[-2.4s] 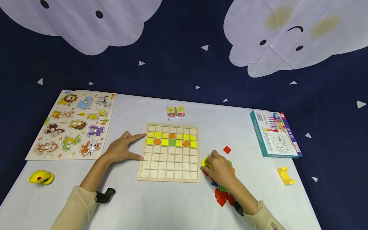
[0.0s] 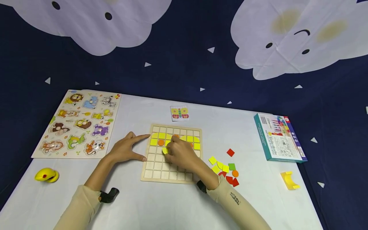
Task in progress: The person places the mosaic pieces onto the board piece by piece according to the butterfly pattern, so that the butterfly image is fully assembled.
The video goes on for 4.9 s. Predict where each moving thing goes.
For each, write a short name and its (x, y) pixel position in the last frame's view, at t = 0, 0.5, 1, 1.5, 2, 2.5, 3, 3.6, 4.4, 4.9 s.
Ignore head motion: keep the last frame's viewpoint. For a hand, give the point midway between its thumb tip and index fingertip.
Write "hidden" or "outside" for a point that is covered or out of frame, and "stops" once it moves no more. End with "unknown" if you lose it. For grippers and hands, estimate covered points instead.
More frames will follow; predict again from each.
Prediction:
yellow quarter-circle tile: (165, 151) (153, 149) stops
yellow square tile: (213, 160) (213, 160) (213, 160) (213, 160) (213, 160) (213, 160) (212, 160) (211, 158) (186, 153) (170, 151)
right hand: (168, 154) (158, 154) (155, 151) (155, 151) (175, 151) (205, 156) (214, 160) (212, 160) (191, 156) (175, 154)

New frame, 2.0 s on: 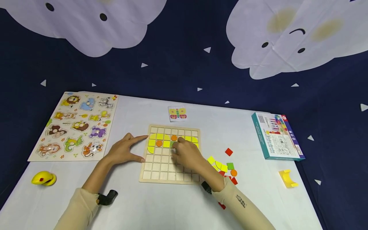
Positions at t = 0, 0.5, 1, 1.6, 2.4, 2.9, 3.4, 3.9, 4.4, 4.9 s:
yellow square tile: (211, 160) (211, 160) (211, 160) (210, 158) (185, 154) (168, 152) (160, 151) stops
right hand: (173, 152) (203, 156) (212, 160) (211, 160) (189, 157) (173, 154) (165, 154) (159, 150) (169, 154) (201, 161)

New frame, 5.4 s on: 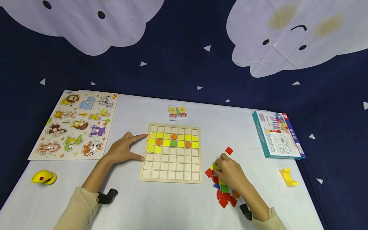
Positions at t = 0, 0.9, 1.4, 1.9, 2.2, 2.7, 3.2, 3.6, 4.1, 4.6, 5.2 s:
yellow square tile: (214, 167) (214, 165) (197, 158) (180, 152) (171, 150) (167, 150) stops
right hand: (215, 169) (214, 168) (199, 160) (184, 156) (175, 154) (170, 152) (167, 151) (185, 153) (217, 160) (231, 166) (230, 165)

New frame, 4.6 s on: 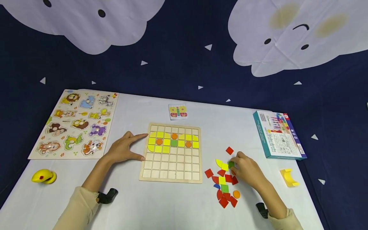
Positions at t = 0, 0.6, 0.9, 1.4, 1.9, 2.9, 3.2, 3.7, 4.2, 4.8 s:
green square tile: (231, 165) (231, 163) (226, 160) (205, 155) (187, 152) (173, 150) stops
right hand: (232, 166) (230, 166) (226, 162) (205, 156) (188, 153) (175, 153) (175, 153) (202, 154) (223, 164) (225, 168)

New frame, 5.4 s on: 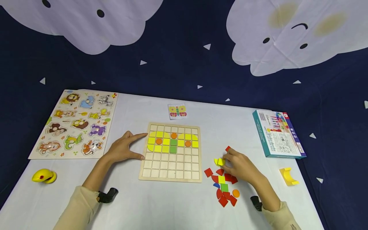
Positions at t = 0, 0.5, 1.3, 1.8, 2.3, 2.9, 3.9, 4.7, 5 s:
yellow square tile: (221, 162) (206, 157) (185, 150) (180, 149) stops
yellow square tile: (221, 180) (221, 180) (221, 180) (221, 180) (221, 180) (221, 180) (222, 179) (219, 174) (208, 165)
right hand: (223, 164) (207, 158) (188, 153) (184, 151) (187, 151) (213, 158) (221, 181) (218, 176) (208, 167)

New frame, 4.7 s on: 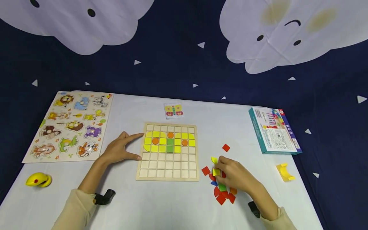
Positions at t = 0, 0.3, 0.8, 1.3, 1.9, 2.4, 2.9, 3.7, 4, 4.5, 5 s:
yellow square tile: (216, 172) (205, 163) (190, 152) (184, 149) stops
yellow quarter-circle tile: (214, 160) (214, 160) (214, 160) (214, 160) (214, 160) (214, 160) (214, 160) (213, 159) (213, 157) (208, 156) (194, 150)
right hand: (215, 175) (205, 165) (190, 154) (184, 150) (191, 150) (212, 159) (216, 164) (215, 161) (212, 160) (206, 157) (193, 152)

